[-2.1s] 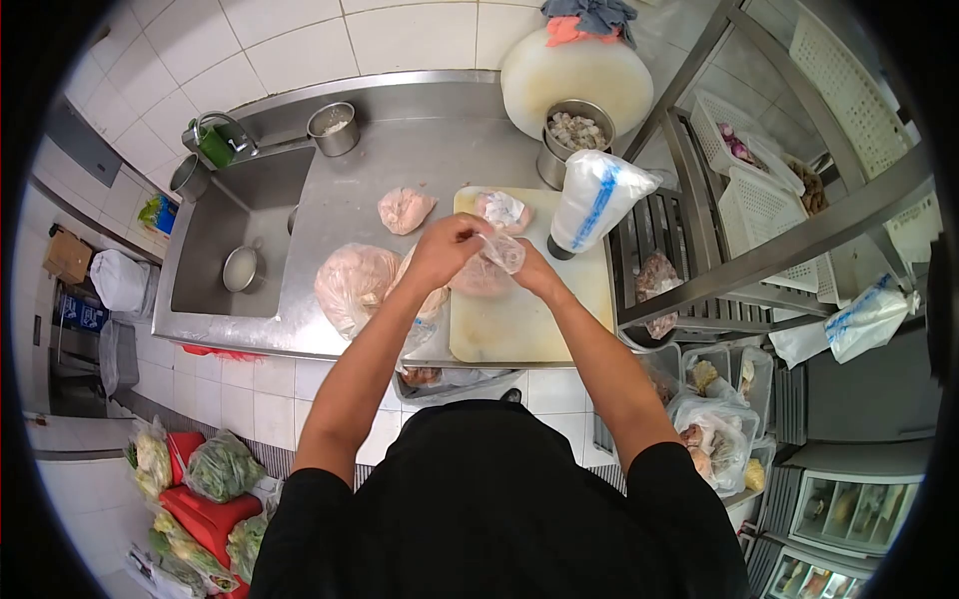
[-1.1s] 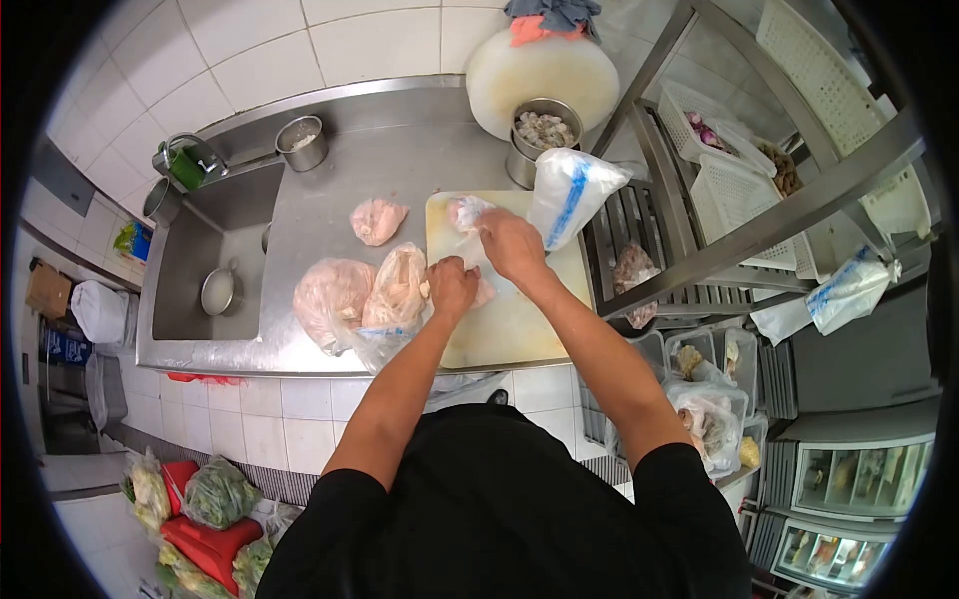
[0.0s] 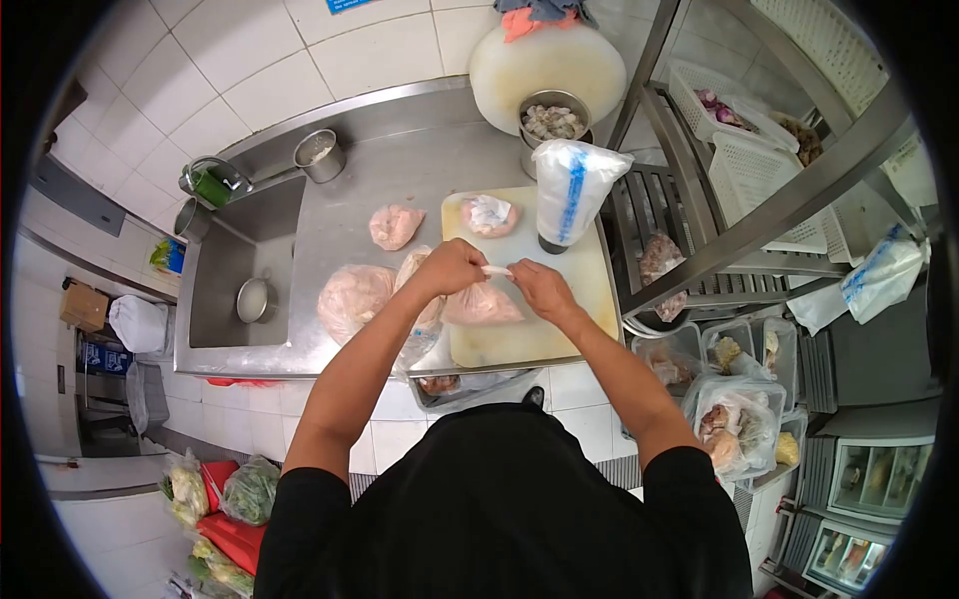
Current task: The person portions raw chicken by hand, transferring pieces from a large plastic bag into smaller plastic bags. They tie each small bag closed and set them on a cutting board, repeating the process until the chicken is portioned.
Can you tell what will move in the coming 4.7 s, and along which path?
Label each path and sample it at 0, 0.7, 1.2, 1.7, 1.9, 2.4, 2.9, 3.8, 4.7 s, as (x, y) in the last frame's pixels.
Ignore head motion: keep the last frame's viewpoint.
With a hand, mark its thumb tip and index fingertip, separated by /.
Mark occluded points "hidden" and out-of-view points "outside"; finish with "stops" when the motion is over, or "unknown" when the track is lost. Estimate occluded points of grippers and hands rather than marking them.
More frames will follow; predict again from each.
small plastic bag of raw chicken: (482, 301) (484, 264) (483, 293) (484, 303) (484, 305) (482, 302) (485, 295) (480, 301) (484, 306)
left hand: (479, 277)/(480, 275) (473, 266)/(468, 266) (474, 301)/(475, 297) (482, 304)/(479, 301) (480, 304)/(476, 303) (476, 304)/(473, 303) (474, 308)/(473, 304) (478, 306)/(479, 298) (474, 303)/(477, 308)
right hand: (512, 280)/(511, 274) (471, 278)/(470, 294) (481, 304)/(484, 308) (484, 301)/(483, 309) (484, 304)/(478, 305) (484, 311)/(480, 307) (480, 313)/(483, 303) (487, 303)/(479, 299) (489, 309)/(483, 297)

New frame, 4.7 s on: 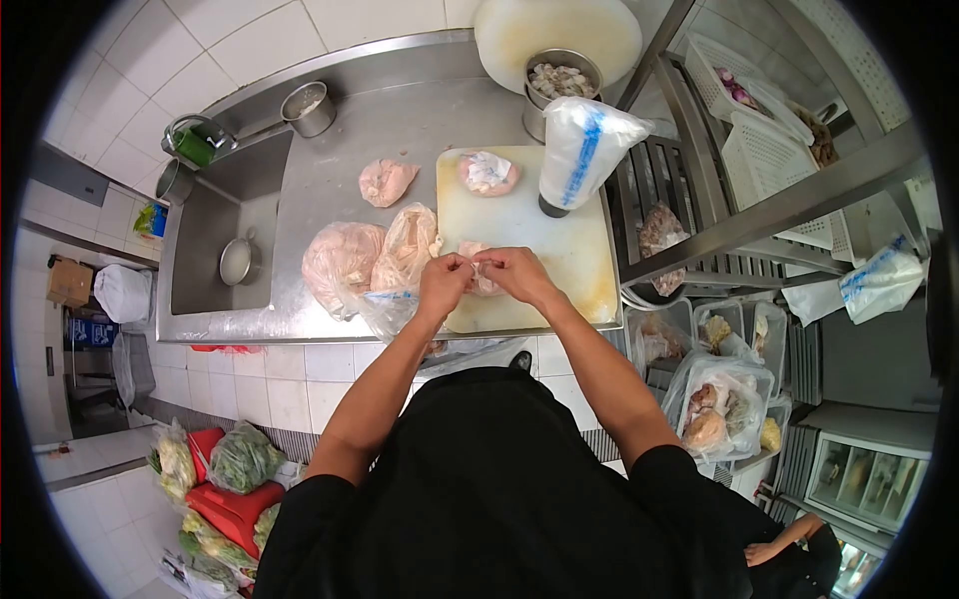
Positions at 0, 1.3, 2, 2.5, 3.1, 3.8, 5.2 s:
small plastic bag of raw chicken: (479, 270) (347, 181) (323, 193) stops
small clear plastic bag: hidden hidden hidden (603, 120) (436, 141) (418, 224) (462, 288)
left hand: (470, 266)/(472, 271) (329, 148)/(332, 152) (437, 197)/(439, 192) (444, 243)/(450, 241) (392, 184)/(437, 177) (387, 219)/(389, 221) (428, 290)/(427, 294)
right hand: (485, 272)/(478, 260) (520, 271)/(518, 265) (638, 120)/(642, 100) (619, 100)/(619, 98) (455, 263)/(447, 251) (439, 181)/(441, 186) (433, 231)/(442, 230)

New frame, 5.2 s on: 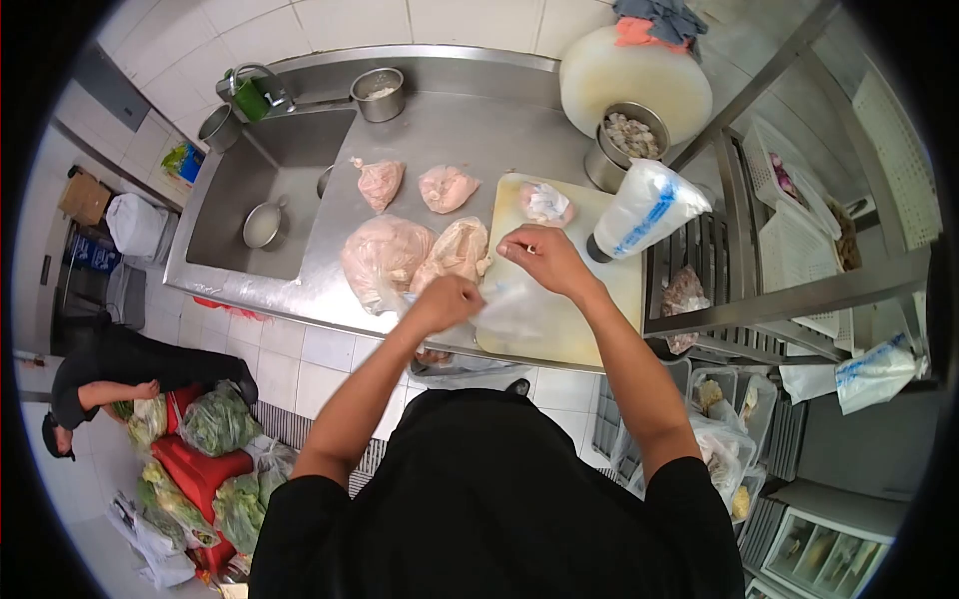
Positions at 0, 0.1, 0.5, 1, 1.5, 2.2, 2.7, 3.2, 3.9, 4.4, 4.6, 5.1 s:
small clear plastic bag: (509, 311) (497, 339) (420, 311) (346, 288) (317, 291) (363, 308) (391, 322) (392, 320) (381, 312) (381, 315) (375, 313) (338, 321)
large plastic bag of raw chicken: (384, 258) (384, 258) (384, 258) (376, 253) (361, 256) (379, 255) (395, 263) (402, 260) (393, 251) (386, 251) (392, 252) (382, 257)
left hand: (477, 306)/(474, 309) (476, 329)/(479, 327) (393, 289)/(392, 284) (326, 272)/(332, 241) (296, 254)/(305, 261) (377, 272)/(380, 263) (396, 283)/(401, 276) (399, 281)/(402, 276) (409, 283)/(418, 262) (406, 277)/(413, 256) (400, 280)/(397, 272) (356, 281)/(351, 281)
right hand: (503, 253)/(508, 253) (484, 246)/(484, 245) (418, 261)/(416, 252) (405, 252)/(404, 239) (379, 266)/(376, 248) (416, 274)/(416, 266) (439, 280)/(437, 280) (434, 290)/(429, 289) (423, 299)/(433, 290) (423, 289)/(425, 276) (437, 280)/(432, 259) (425, 258)/(428, 237)

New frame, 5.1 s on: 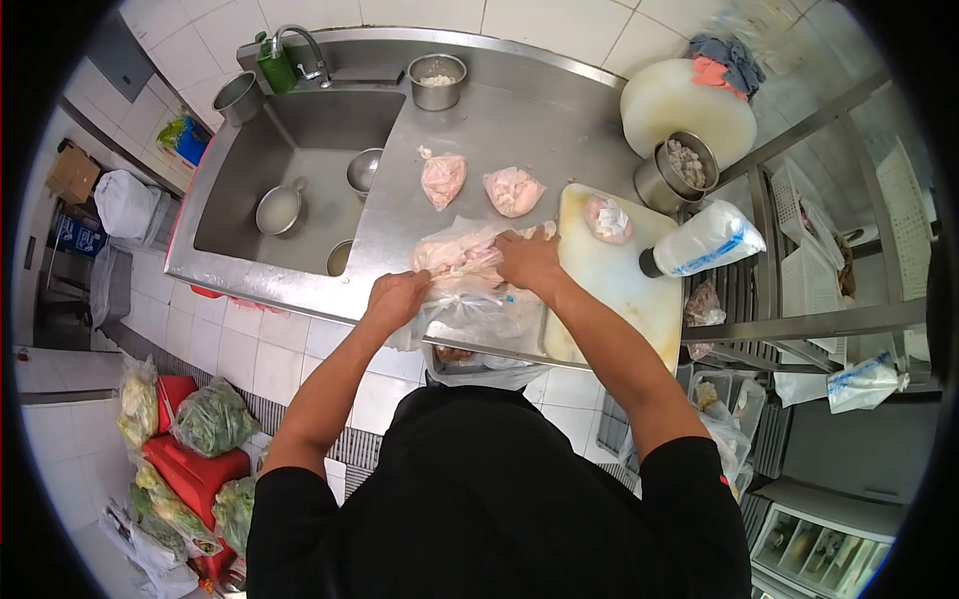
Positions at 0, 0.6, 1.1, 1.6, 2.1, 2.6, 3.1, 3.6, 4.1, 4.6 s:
small clear plastic bag: (408, 328) (447, 275) (511, 326) (491, 332) (447, 309) (458, 313) (463, 310) (467, 303) (480, 300) (510, 305)
large plastic bag of raw chicken: (460, 261) (470, 255) (480, 260) (475, 263) (486, 258) stops
thin orange-tinted chicken bag: (536, 240) (536, 240) (537, 262) (520, 275) (518, 290) (517, 288) (525, 284) (525, 287) (523, 289) (542, 305)
raw chicken piece: hidden hidden hidden hidden hidden hidden hidden (530, 291) (531, 296) (519, 263)
left hand: (430, 285)/(423, 285) (435, 214)/(430, 218) (500, 322)/(519, 308) (463, 334)/(480, 321) (409, 319)/(425, 292) (423, 331)/(439, 302) (431, 328)/(444, 301) (442, 324)/(448, 289) (459, 321)/(459, 281) (498, 302)/(496, 266)
right hand: (505, 265)/(503, 243) (472, 266)/(463, 251) (552, 282)/(548, 277) (528, 297)/(529, 288) (536, 311)/(536, 294) (532, 281)/(536, 271) (510, 321)/(510, 304) (538, 278)/(543, 278) (536, 307)/(537, 293) (523, 269)/(525, 264)

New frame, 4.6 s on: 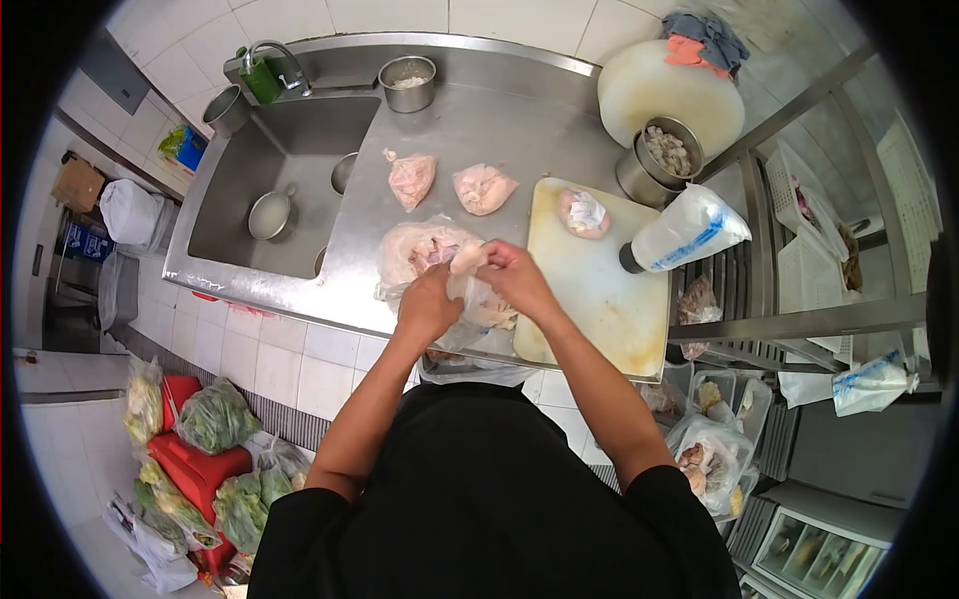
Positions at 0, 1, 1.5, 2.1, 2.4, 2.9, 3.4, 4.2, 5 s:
small clear plastic bag: (468, 304) (427, 306) (435, 305) (441, 302) (440, 302) (433, 304) (422, 297) (419, 305) (430, 299)
thin orange-tinted chicken bag: (496, 304) (497, 277) (496, 285) (522, 271) (509, 276) (500, 281) (501, 270) (538, 253) (656, 321)
left hand: (454, 301)/(453, 265) (401, 318)/(402, 283) (414, 317)/(415, 283) (421, 314)/(423, 279) (418, 313)/(420, 277) (415, 316)/(414, 280) (404, 312)/(400, 271) (398, 321)/(396, 284) (414, 315)/(419, 274)
right hand: (475, 267)/(478, 262) (477, 309)/(483, 293) (501, 295)/(504, 284) (554, 263)/(572, 266) (546, 239)/(551, 242) (508, 251)/(507, 240) (432, 297)/(429, 278) (528, 248)/(533, 235) (658, 313)/(661, 305)

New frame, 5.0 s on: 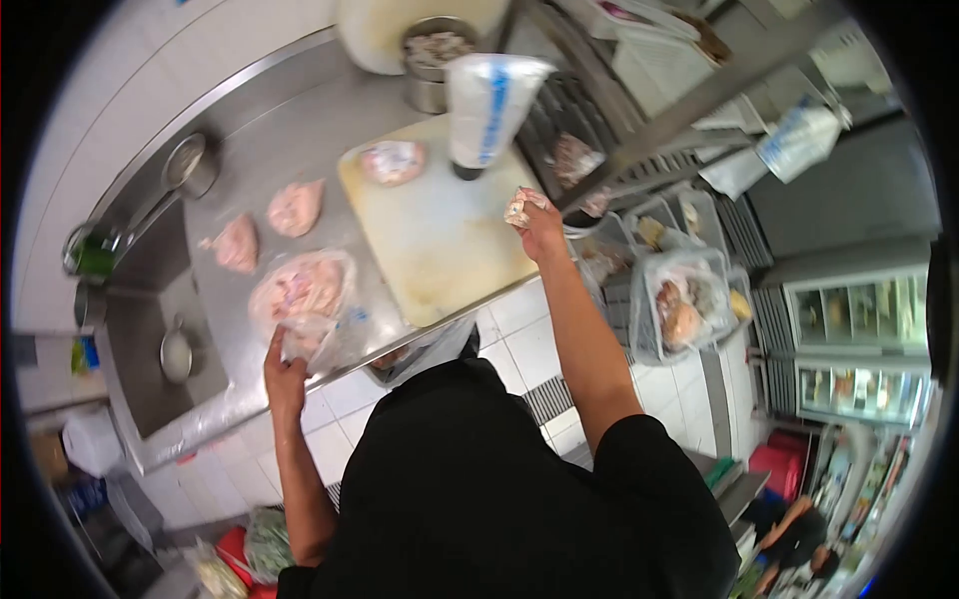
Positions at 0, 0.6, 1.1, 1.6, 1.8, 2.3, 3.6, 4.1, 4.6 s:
small clear plastic bag: (304, 338) (301, 332) (386, 264) (393, 276) (370, 299) (381, 288) (235, 361) stops
large plastic bag of raw chicken: (301, 291) (301, 291) (301, 291) (301, 291) (301, 291) (289, 306) (221, 338) stops
thin orange-tinted chicken bag: (523, 208) (691, 292) hidden hidden hidden hidden hidden hidden hidden
raw chicken piece: hidden hidden hidden hidden hidden hidden hidden (279, 293) (236, 337)
left hand: (299, 362)/(283, 324) (293, 348)/(278, 305) (371, 282)/(360, 242) (367, 308)/(360, 282) (371, 301)/(363, 284) (371, 294)/(379, 278) (225, 380)/(220, 352) (223, 368)/(221, 346) (226, 372)/(216, 340)
right hand: (521, 198)/(521, 189) (707, 282)/(706, 273) (597, 210)/(590, 203) (343, 248)/(336, 242) (301, 280)/(299, 279) (304, 288)/(310, 274) (256, 351)/(261, 343) (269, 293)/(269, 277) (245, 347)/(239, 328)

